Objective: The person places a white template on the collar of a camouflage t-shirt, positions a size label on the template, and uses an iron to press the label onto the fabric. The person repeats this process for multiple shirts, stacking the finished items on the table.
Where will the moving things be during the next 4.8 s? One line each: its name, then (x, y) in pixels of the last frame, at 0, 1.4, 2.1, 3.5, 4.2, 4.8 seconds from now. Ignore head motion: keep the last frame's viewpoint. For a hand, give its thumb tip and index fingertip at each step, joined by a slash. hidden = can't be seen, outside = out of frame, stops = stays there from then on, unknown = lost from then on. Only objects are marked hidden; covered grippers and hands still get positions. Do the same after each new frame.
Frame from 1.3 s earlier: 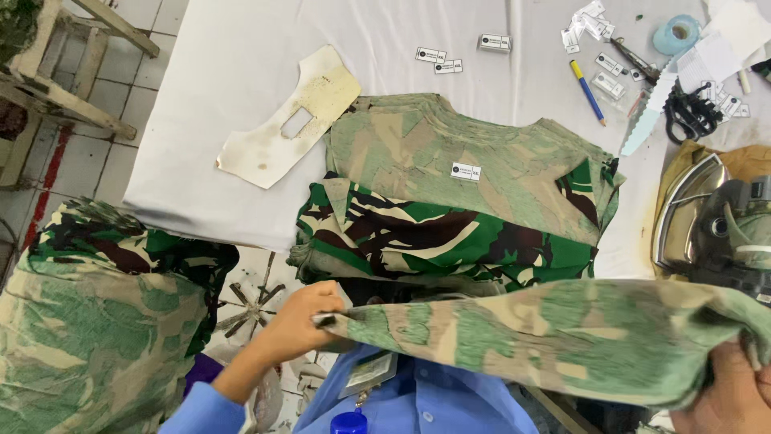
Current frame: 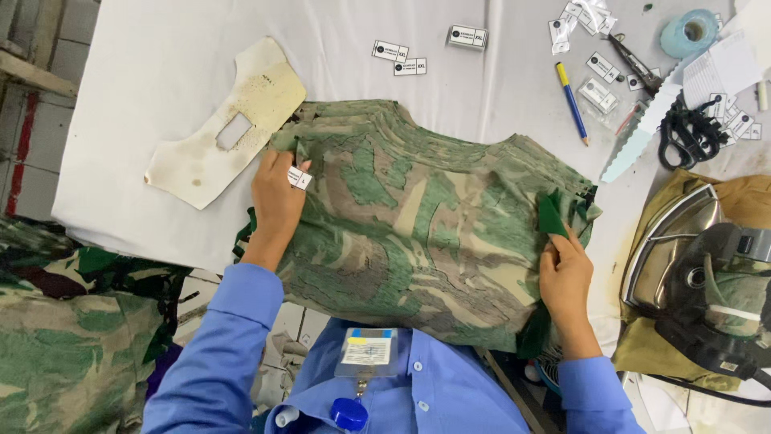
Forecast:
white collar template: (231, 130) (231, 130) (362, 170) (433, 201) stops
white L size label: (299, 178) (432, 232) (518, 240) (490, 217) (429, 200) (429, 200)
left hand: (308, 162)/(295, 167) (211, 172)/(161, 159) (270, 182)/(261, 162) (413, 208)/(408, 172) (408, 213)/(404, 176) (405, 222)/(416, 187)
right hand: (553, 251)/(550, 236) (443, 236)/(443, 236) (528, 244)/(515, 238) (499, 214)/(503, 221) (435, 201)/(445, 199) (445, 226)/(436, 204)

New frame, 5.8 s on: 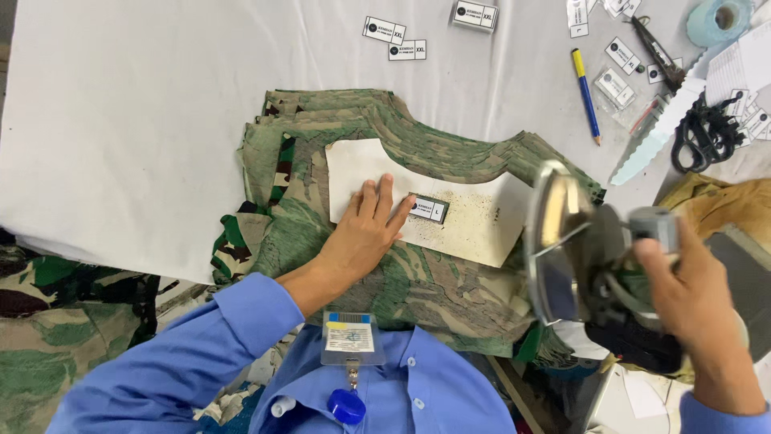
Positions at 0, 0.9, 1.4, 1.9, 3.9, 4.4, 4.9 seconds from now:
white collar template: (429, 206) (429, 206) (433, 204) (383, 72) (374, 26) stops
steam iron: (602, 268) (491, 232) (696, 284) (708, 276) stops
camouflage shirt panel: (412, 256) (412, 256) (412, 256) (412, 256) outside outside outside
camouflage shirt panel: hidden hidden hidden hidden (395, 280) (418, 280) (417, 276)
left hand: (397, 233)/(413, 196) (373, 198)/(370, 167) (343, 151)/(341, 152) (253, 112)/(236, 90) (215, 98)/(207, 80) (299, 297)/(302, 288) (268, 255)/(275, 247)
right hand: (641, 245)/(640, 236) (467, 258)/(493, 230) (742, 255)/(728, 251) (549, 325)/(560, 296) (497, 306)/(499, 292) (556, 289)/(551, 289) (571, 310)/(572, 304)

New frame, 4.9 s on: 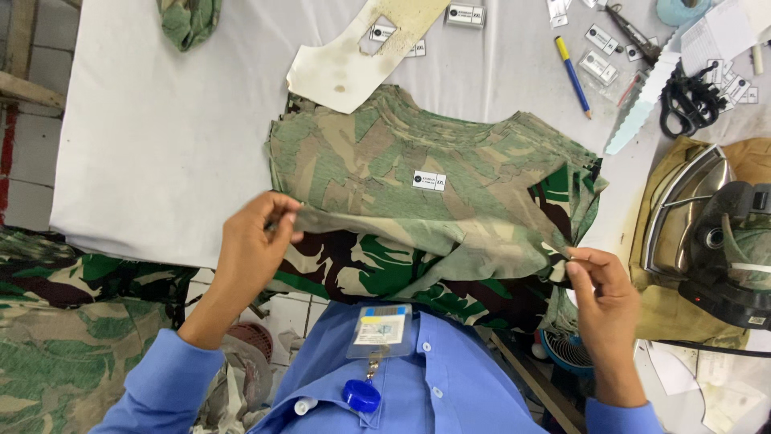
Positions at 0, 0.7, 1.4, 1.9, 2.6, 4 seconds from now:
white collar template: (373, 40) (373, 40) (373, 40) (377, 15) (433, 191) (424, 173)
camouflage shirt panel: (428, 245) (429, 199) (423, 191) stops
left hand: (293, 219)/(298, 211) (455, 211)/(443, 200) (396, 197)/(379, 119) (318, 54)/(286, 46) (368, 147)/(365, 136) (413, 181)/(402, 143)
right hand: (576, 262)/(576, 256) (560, 172)/(565, 170) (534, 165)/(560, 134) (486, 165)/(508, 130) (521, 181)/(532, 188) (409, 59)/(426, 45)

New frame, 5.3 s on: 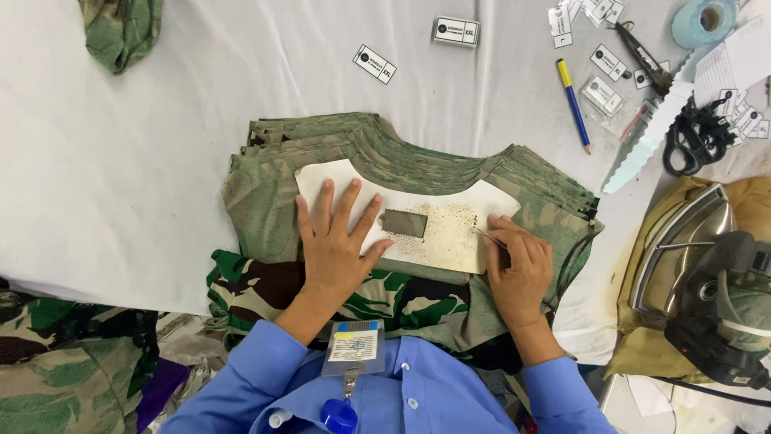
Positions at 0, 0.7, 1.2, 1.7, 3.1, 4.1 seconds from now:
white collar template: (407, 222) (407, 222) (407, 222) (407, 222) (405, 224) (410, 13)
steam iron: (705, 283) (705, 283) (705, 283) (690, 277) hidden (690, 282)
camouflage shirt panel: (385, 299) (385, 299) (385, 299) (385, 299) (385, 299) (404, 300)
white XXL size label: (488, 235) (402, 222) (404, 225) (401, 221) (400, 228) (400, 228)
left hand: (394, 238)/(380, 197) (388, 237)/(374, 199) (383, 250)/(385, 215) (380, 242)/(384, 213) (305, 184)/(300, 181) (269, 293)/(275, 277)
right hand: (485, 232)/(489, 236) (417, 248)/(417, 227) (616, 244)/(627, 218) (722, 268)/(733, 263) unknown

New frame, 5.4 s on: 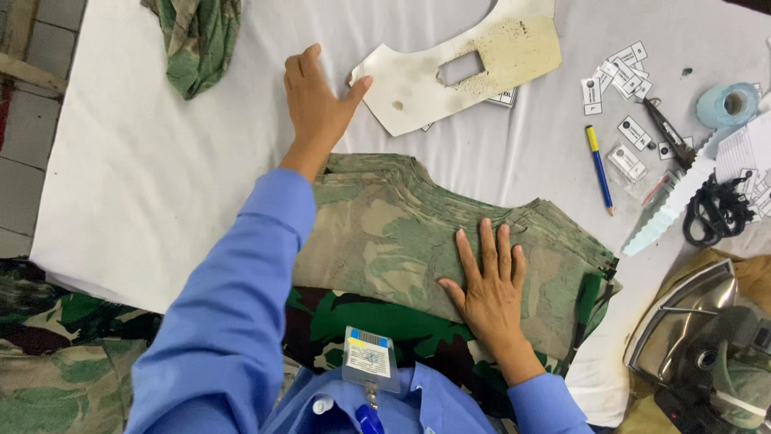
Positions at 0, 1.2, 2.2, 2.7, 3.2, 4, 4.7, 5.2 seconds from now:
white collar template: (461, 68) (445, 264) stops
white XXL size label: (413, 113) (413, 113) (413, 113) (443, 135) (489, 156) (449, 260) (448, 266) (442, 267)
left hand: (367, 88)/(325, 56) (367, 209)/(368, 198) (429, 278)/(426, 237) (423, 277)/(421, 235) (427, 276)/(425, 237) (426, 278)/(424, 241) (421, 281)/(431, 256) (410, 279)/(427, 259)
right hand: (439, 280)/(459, 234) (512, 296)/(516, 306) (454, 154)/(458, 150) (454, 140)/(464, 138) (506, 154)/(510, 156) (466, 269)/(469, 260) (467, 289)/(460, 276) (752, 349)/outside

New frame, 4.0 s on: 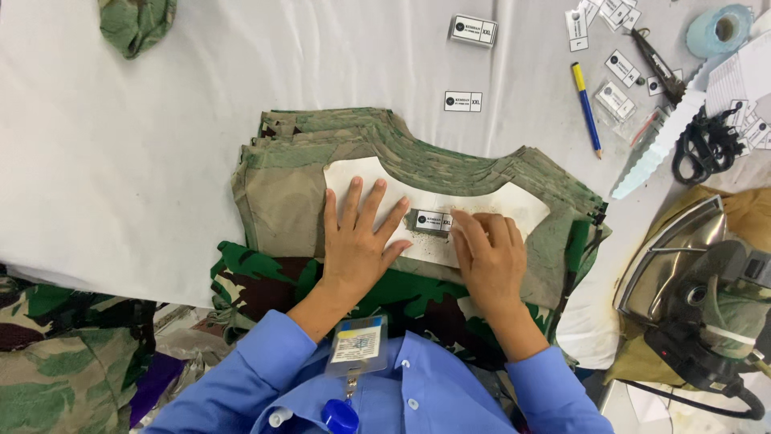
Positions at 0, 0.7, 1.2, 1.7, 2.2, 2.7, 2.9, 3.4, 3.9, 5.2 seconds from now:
white collar template: (431, 218) (431, 218) (431, 218) (431, 218) (431, 218) (432, 233) (434, 225) (385, 82) stops
steam iron: (695, 289) (695, 289) (691, 292) (518, 266) (496, 264) (694, 301) (695, 309) stops
camouflage shirt panel: (404, 299) (404, 299) (404, 299) (404, 299) (404, 299) (404, 299) (404, 299) (392, 320) (408, 304) (383, 320)
left hand: (411, 241)/(407, 203) (407, 246)/(416, 218) (396, 244)/(412, 222) (396, 245)/(413, 224) (393, 241)/(393, 207) (342, 182)/(342, 179) (323, 173)/(322, 170) (296, 333)/(298, 325) (310, 254)/(303, 236) (243, 255)/(254, 253)
right hand: (452, 229)/(455, 219) (454, 250)/(446, 237) (738, 287)/(757, 279) (513, 293)/(531, 255) (475, 294)/(492, 264) (746, 280)/(744, 309) (599, 323)/(625, 301) (487, 360)/(492, 365) (516, 306)/(526, 302) (506, 364)/(503, 356)

